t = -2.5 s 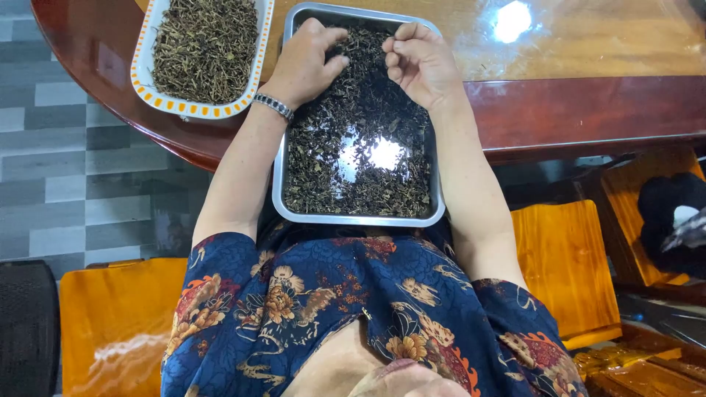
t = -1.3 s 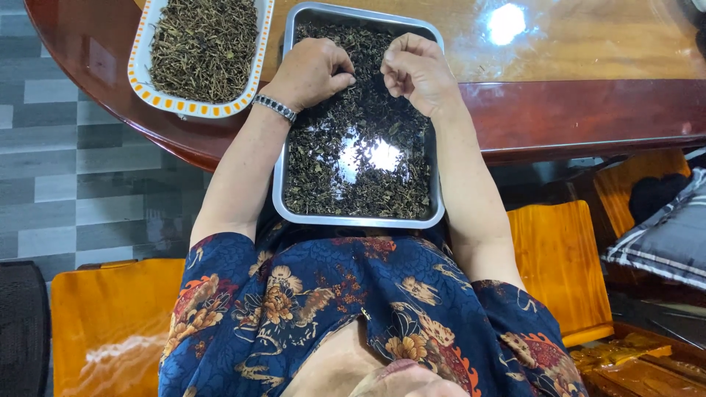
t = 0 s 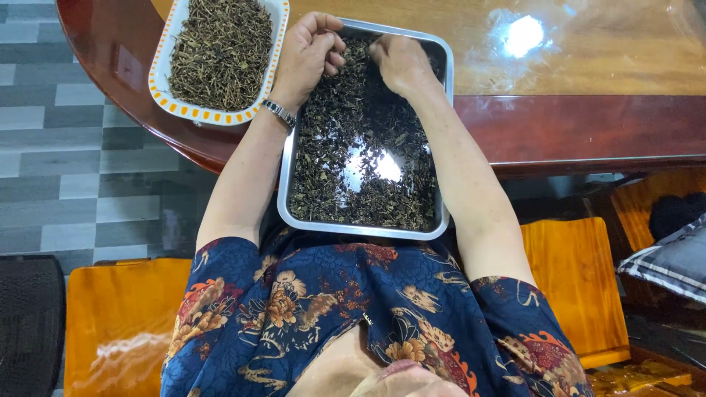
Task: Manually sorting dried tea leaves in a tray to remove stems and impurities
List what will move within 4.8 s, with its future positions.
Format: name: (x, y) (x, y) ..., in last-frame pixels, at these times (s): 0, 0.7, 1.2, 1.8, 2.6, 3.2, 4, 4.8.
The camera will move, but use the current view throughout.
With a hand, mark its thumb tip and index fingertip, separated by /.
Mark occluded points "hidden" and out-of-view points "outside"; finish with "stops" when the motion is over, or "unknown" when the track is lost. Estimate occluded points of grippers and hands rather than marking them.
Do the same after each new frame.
left hand: (332, 37)/(341, 28) (335, 29)/(341, 19) (340, 32)/(346, 22) (361, 66)/(358, 70) (364, 97)/(360, 83) (367, 100)/(363, 94) (359, 49)/(354, 55) (342, 49)/(358, 40)
right hand: (372, 45)/(374, 65) (366, 71)/(368, 71) (370, 96)/(363, 105) (397, 51)/(399, 63) (401, 65)/(406, 54) (402, 64)/(405, 53) (363, 78)/(358, 64) (400, 55)/(392, 60)

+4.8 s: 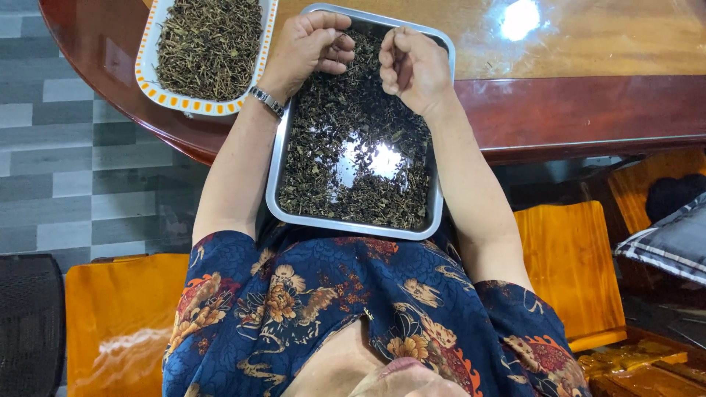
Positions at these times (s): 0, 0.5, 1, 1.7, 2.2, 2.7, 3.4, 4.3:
left hand: (334, 36)/(351, 25) (346, 36)/(350, 26) (345, 24)/(343, 29) (349, 28)/(345, 35) (344, 55)/(333, 61) (350, 63)/(328, 64) (352, 37)/(328, 57) (346, 31)/(325, 55)
right hand: (394, 40)/(387, 46) (386, 50)/(382, 46) (365, 68)/(361, 67) (371, 52)/(371, 54) (384, 39)/(387, 55) (391, 33)/(393, 54) (363, 74)/(362, 69) (361, 101)/(360, 108)

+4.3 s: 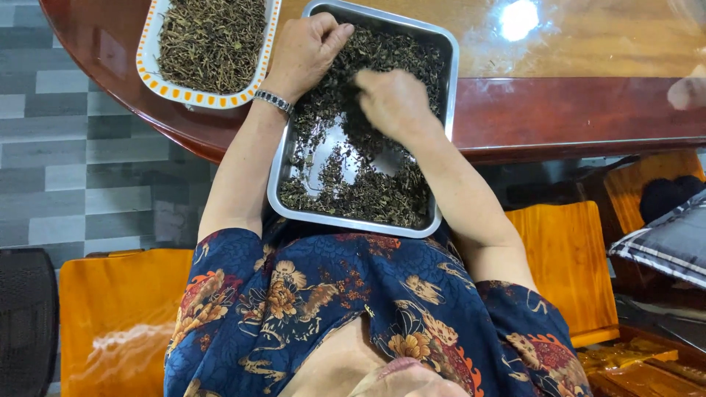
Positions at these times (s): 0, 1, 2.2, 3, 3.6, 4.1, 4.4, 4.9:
left hand: (352, 26)/(330, 50) (355, 63)/(350, 62) (358, 70)/(348, 70) (356, 73)/(341, 72) (349, 71)/(333, 71) (357, 80)/(357, 62) (351, 81)/(352, 75) (351, 78)/(347, 74)
right hand: (366, 98)/(366, 105) (379, 90)/(380, 91) (393, 64)/(400, 53) (376, 73)/(378, 81) (393, 55)/(392, 49) (372, 79)/(366, 67) (369, 73)/(370, 75) (360, 85)/(363, 78)

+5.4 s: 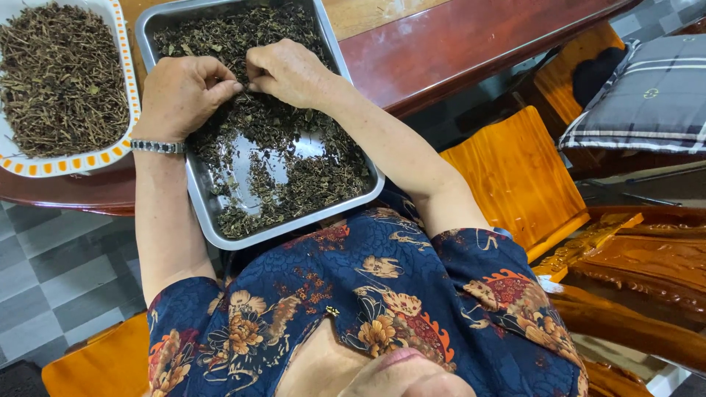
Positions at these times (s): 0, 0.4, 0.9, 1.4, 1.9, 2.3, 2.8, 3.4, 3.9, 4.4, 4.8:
left hand: (240, 84)/(233, 84) (239, 76)/(224, 79) (237, 78)/(224, 81) (239, 87)/(232, 82) (236, 82)/(228, 81) (235, 82)/(228, 80) (235, 89)/(231, 83) (230, 81)/(226, 83) (233, 85)/(227, 89) (255, 87)/(249, 66) (255, 88)/(251, 79)
right hand: (250, 84)/(255, 83) (242, 67)/(264, 66) (251, 77)/(256, 72) (254, 87)/(262, 86) (262, 108)/(253, 75) (249, 73)/(264, 75) (268, 84)/(268, 79) (270, 32)/(264, 31) (290, 79)/(293, 84) (287, 86)/(297, 85) (271, 81)/(288, 87)

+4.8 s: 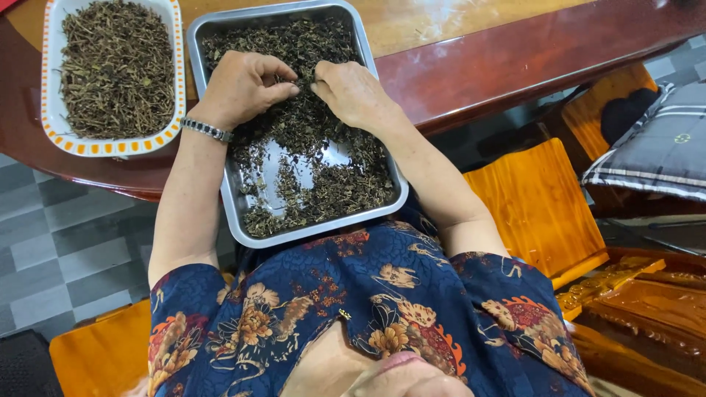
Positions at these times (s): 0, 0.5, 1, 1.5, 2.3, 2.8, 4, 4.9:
left hand: (299, 91)/(295, 82) (293, 70)/(284, 65) (293, 82)/(287, 70) (287, 75)/(282, 75) (279, 62)/(272, 76) (277, 70)/(260, 38) (267, 53)/(269, 46) (277, 65)/(279, 65)
right hand: (314, 86)/(329, 93) (286, 55)/(307, 67) (289, 69)/(294, 64) (289, 69)/(292, 69) (299, 59)/(298, 57) (296, 69)/(300, 54) (296, 74)/(294, 71) (294, 66)/(292, 65)

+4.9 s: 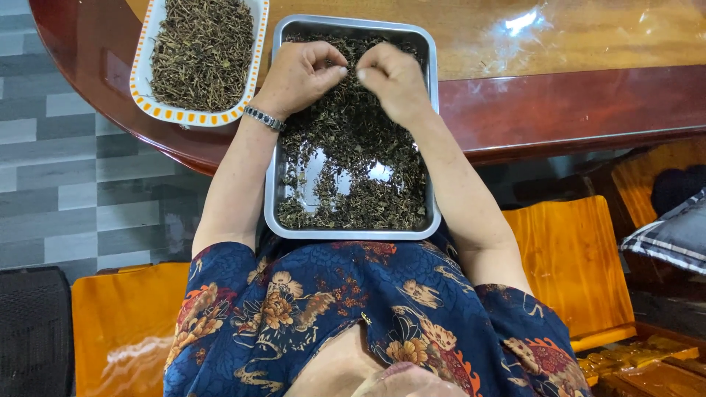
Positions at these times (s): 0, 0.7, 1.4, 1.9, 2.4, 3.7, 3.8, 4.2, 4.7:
left hand: (346, 71)/(347, 71) (339, 93)/(348, 96) (337, 54)/(327, 68) (338, 50)/(335, 55) (333, 59)/(335, 56) (343, 66)/(342, 65) (344, 65)/(343, 66) (345, 65)/(344, 67) (342, 58)/(343, 58)
right hand: (361, 74)/(359, 73) (353, 105)/(358, 111) (361, 71)/(372, 79) (359, 85)/(355, 89) (392, 56)/(385, 49) (368, 97)/(365, 97) (366, 81)/(362, 82) (364, 102)/(363, 104) (360, 133)/(369, 133)

